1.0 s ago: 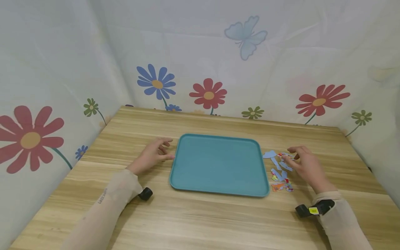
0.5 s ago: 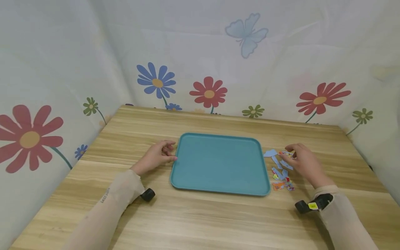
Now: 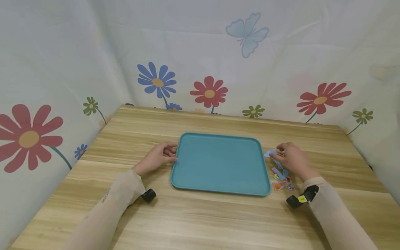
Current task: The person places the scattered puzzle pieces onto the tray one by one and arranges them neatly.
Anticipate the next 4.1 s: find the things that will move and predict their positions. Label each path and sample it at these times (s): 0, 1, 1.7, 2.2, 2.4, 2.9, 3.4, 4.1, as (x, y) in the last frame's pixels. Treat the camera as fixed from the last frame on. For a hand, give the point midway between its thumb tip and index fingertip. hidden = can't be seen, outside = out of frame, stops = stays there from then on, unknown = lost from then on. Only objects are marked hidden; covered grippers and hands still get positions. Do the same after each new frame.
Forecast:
wide light blue puzzle piece: (270, 153) (271, 153) (271, 152) (272, 151) (273, 148) (269, 142) (252, 144) (223, 152)
right hand: (268, 151) (264, 152) (264, 151) (266, 150) (266, 148) (262, 144) (246, 145) (218, 153)

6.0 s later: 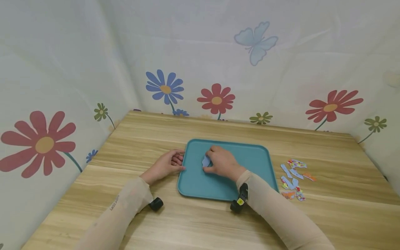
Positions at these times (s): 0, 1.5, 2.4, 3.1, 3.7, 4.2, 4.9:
right hand: (201, 161) (208, 150) (221, 146) (234, 148) (244, 150) (252, 154) (261, 159)

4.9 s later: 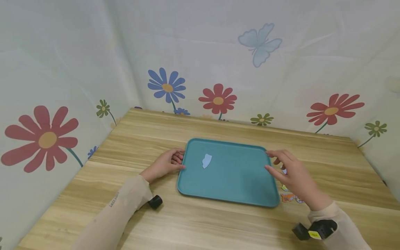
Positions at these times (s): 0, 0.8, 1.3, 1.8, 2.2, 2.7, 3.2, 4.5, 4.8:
blue puzzle piece with yellow and red print: (285, 185) (285, 185) (285, 185) (285, 185) (285, 185) (286, 183) (286, 182) (292, 172) (288, 166)
right hand: (261, 160) (269, 169) (273, 171) (276, 176) (277, 179) (276, 181) (276, 181) (281, 169) (278, 165)

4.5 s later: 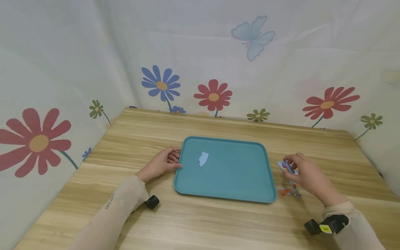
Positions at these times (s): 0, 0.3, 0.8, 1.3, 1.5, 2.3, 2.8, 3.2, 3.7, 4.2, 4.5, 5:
blue puzzle piece with yellow and red print: (288, 167) (284, 162) (271, 156) (254, 156) (249, 157) (232, 160) (222, 160) (217, 160) (214, 160) stops
right hand: (278, 165) (274, 161) (261, 155) (247, 156) (241, 157) (225, 159) (215, 160) (211, 160) (208, 160) (208, 161) (208, 160) (212, 157)

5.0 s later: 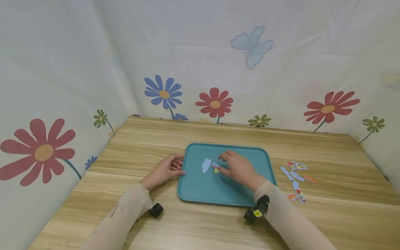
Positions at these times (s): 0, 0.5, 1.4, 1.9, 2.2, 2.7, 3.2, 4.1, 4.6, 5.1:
right hand: (214, 163) (222, 160) (245, 163) (260, 169) (268, 173) (275, 181) (279, 189) (284, 194) (281, 195) (279, 195)

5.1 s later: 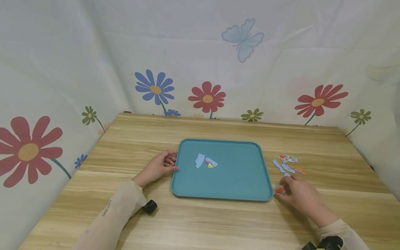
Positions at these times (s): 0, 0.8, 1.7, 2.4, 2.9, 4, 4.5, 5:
orange puzzle piece: (279, 190) (280, 186) (262, 172) (241, 165) (233, 164) (224, 165) stops
right hand: (271, 188) (272, 183) (259, 173) (239, 166) (230, 165) (221, 165) stops

